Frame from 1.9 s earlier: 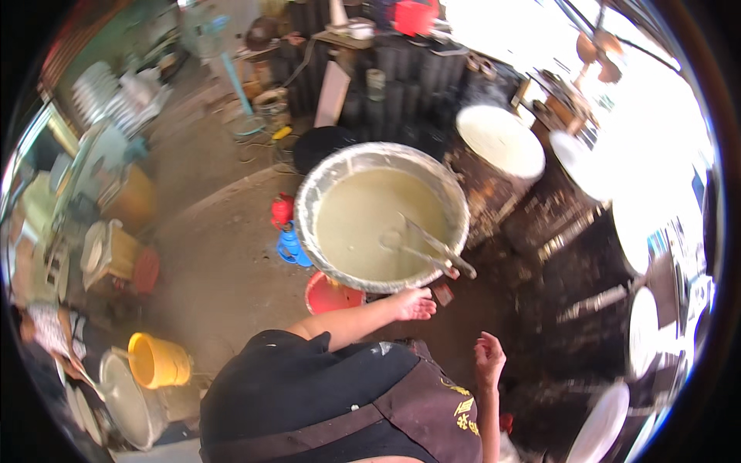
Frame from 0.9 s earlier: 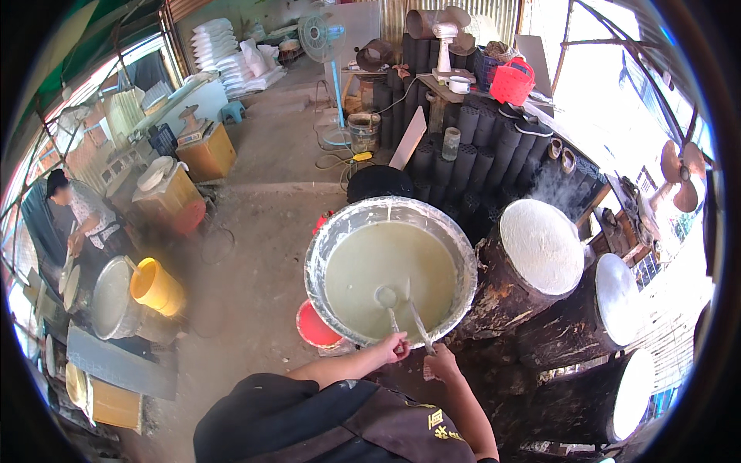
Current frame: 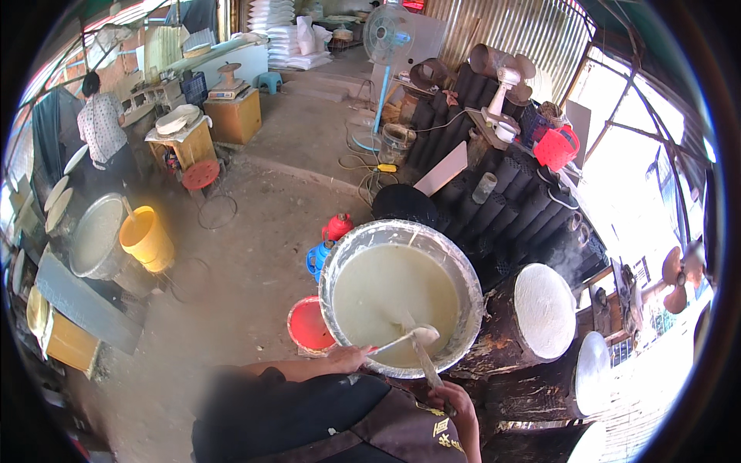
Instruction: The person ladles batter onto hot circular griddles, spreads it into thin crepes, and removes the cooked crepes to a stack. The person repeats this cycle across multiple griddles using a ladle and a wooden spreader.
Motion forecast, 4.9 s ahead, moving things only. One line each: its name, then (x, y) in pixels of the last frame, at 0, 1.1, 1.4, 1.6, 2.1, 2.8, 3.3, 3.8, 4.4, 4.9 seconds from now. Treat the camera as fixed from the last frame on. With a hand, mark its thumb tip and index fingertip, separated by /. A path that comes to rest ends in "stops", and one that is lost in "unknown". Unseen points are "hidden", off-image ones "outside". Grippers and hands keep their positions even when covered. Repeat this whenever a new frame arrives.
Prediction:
long-handled metal ladle: (399, 340) (437, 266) (442, 258) (407, 307) (408, 344) (395, 349) (430, 361) (448, 312) (525, 346) (601, 382)
long flat wooden spreader: (425, 361) (475, 354) (477, 351) (477, 347) (470, 382) (433, 401) (439, 390) (442, 379) (526, 381) (577, 427)
left hand: (365, 357)/(369, 346) (396, 307)/(397, 291) (401, 302)/(404, 290) (381, 328)/(381, 324) (370, 351)/(373, 344) (369, 355)/(366, 358) (382, 368)/(398, 380) (405, 336)/(420, 324) (488, 351)/(496, 346) (581, 385)/(583, 383)
right hand: (435, 396)/(434, 392) (451, 419)/(450, 414) (451, 419)/(452, 410) (447, 416)/(446, 409) (432, 438)/(435, 429) (405, 454)/(418, 442) (418, 453)/(432, 437) (440, 434)/(444, 414) (494, 435)/(511, 421) (548, 451)/(564, 440)

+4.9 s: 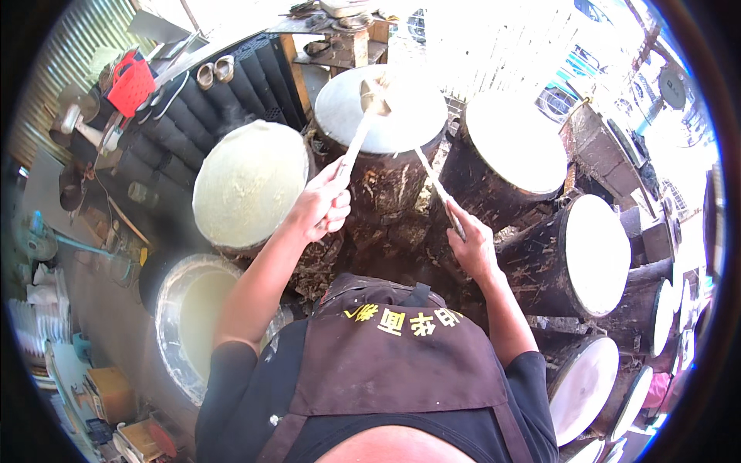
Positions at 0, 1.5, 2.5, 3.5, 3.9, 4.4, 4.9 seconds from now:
long-handled metal ladle: (359, 137) (119, 154) (94, 232) (102, 249) (104, 251) (105, 258) (113, 260)
long flat wooden spreader: (435, 182) (432, 109) (398, 99) (370, 104) (367, 104) (377, 105) (374, 92)
left hand: (345, 178)/(353, 161) (137, 227)/(137, 205) (136, 291)/(131, 265) (153, 311)/(145, 283) (159, 315)/(150, 287) (162, 325)/(155, 296) (172, 331)/(164, 300)
right hand: (453, 233)/(451, 202) (431, 147)/(435, 131) (417, 135)/(411, 120) (417, 131)/(401, 118) (419, 125)/(403, 111) (428, 114)/(415, 106) (424, 102)/(414, 100)

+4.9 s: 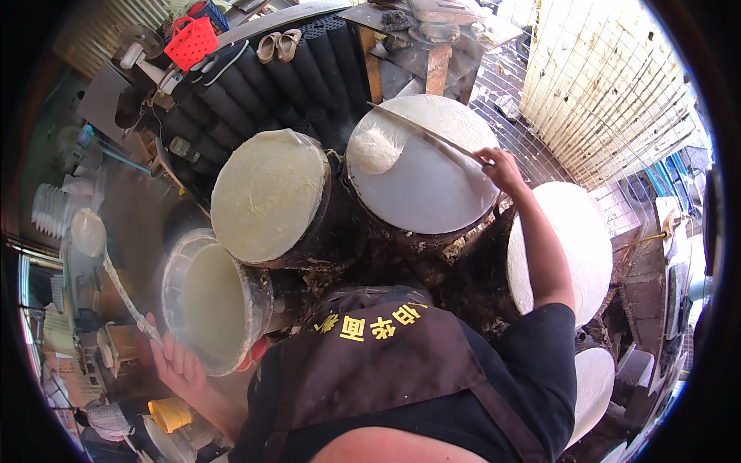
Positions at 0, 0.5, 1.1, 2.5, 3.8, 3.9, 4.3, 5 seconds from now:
long-handled metal ladle: (116, 281) (116, 274) (120, 287) (210, 200) (283, 186) (294, 180) (304, 191) (332, 200)
long flat wooden spreader: (428, 133) (417, 151) (431, 185) (451, 204) (467, 164) (477, 151) (492, 194) (447, 161)
left hand: (152, 343)/(151, 316) (149, 341)/(151, 313) (155, 356)/(157, 325) (190, 279)/(214, 256) (230, 279)/(267, 253) (237, 275)/(275, 249) (250, 283)/(281, 258) (268, 277)/(306, 260)
right hand: (482, 166)/(472, 158) (477, 172)/(467, 168) (506, 189)/(499, 186) (445, 270)/(451, 252) (488, 226)/(483, 218) (492, 199)/(492, 192) (471, 258)/(484, 237) (454, 220)/(457, 195)

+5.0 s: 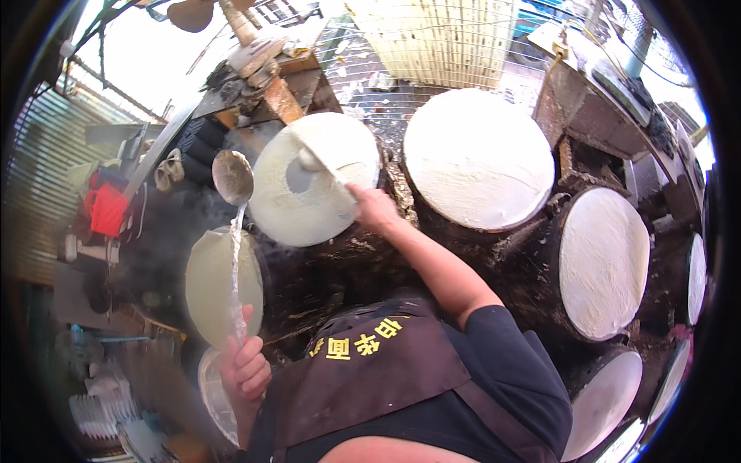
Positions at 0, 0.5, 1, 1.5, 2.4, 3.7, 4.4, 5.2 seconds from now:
long-handled metal ladle: (235, 255) (225, 273) (246, 290) (257, 268) (260, 263) (461, 178) (444, 176) (431, 184)
long flat wooden spreader: (324, 166) (355, 150) (325, 148) (377, 174) (369, 232) (513, 203) (510, 175) (510, 215)
left hand: (227, 336)/(248, 309) (231, 357)/(244, 329) (247, 357)/(261, 334) (251, 300)/(265, 287) (241, 302)/(261, 287) (459, 221)/(452, 189) (440, 226)/(430, 195) (427, 227)/(420, 200)
right hand: (364, 203)/(353, 183) (379, 189)/(370, 170) (369, 175)/(349, 163) (416, 225)/(409, 200) (384, 273)/(380, 248) (503, 260)/(515, 234) (523, 236)/(521, 211) (499, 282)/(511, 256)

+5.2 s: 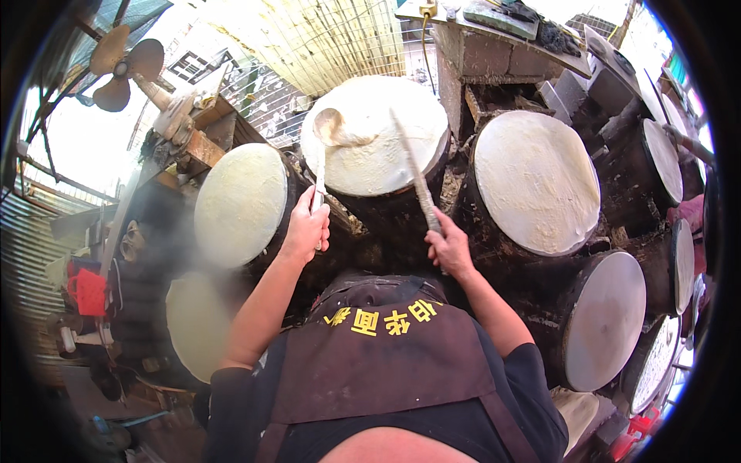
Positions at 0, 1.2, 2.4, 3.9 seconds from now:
long-handled metal ladle: (321, 171) (291, 215) (281, 273) (283, 288)
long flat wooden spreader: (415, 171) (390, 176) (403, 184) (392, 204)
left hand: (328, 208)/(320, 188) (274, 290)/(276, 255) (261, 324)/(268, 299) (261, 329)/(271, 307)
right hand: (430, 236)/(433, 209) (450, 244)/(433, 220) (426, 243)/(420, 217) (410, 262)/(409, 235)

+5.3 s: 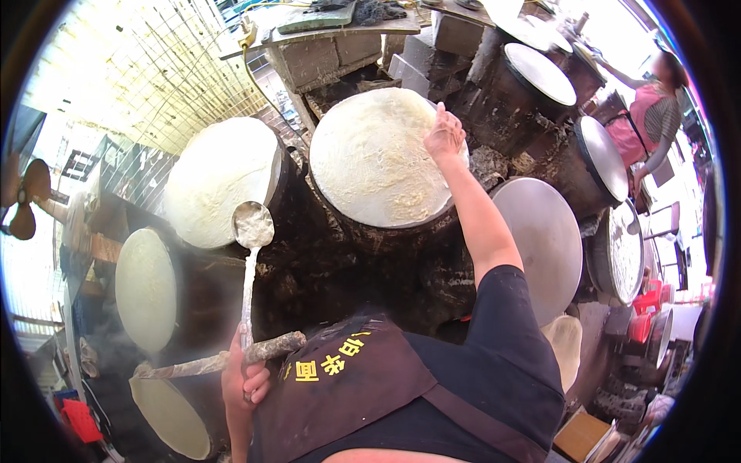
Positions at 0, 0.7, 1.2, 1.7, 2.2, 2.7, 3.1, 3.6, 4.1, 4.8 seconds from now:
long-handled metal ladle: (249, 284) (252, 299) (303, 356) (404, 392) (435, 397) (331, 453) outside outside outside outside
long flat wooden spreader: (218, 361) (226, 377) (248, 406) (338, 453) outside outside outside outside outside outside
thin round crepe: (386, 156) (383, 160) (527, 293) (598, 379) (546, 367) outside hidden hidden hidden hidden
left hand: (235, 345)/(240, 325) (241, 363)/(244, 339) (268, 402)/(276, 378) (346, 444)/(365, 426) (391, 462)/(403, 439) outside outside outside outside outside
right hand: (428, 126)/(439, 106) (422, 114)/(424, 115) (599, 310)/(594, 305) (597, 399)/(595, 396) (512, 393)/(516, 384) outside unknown

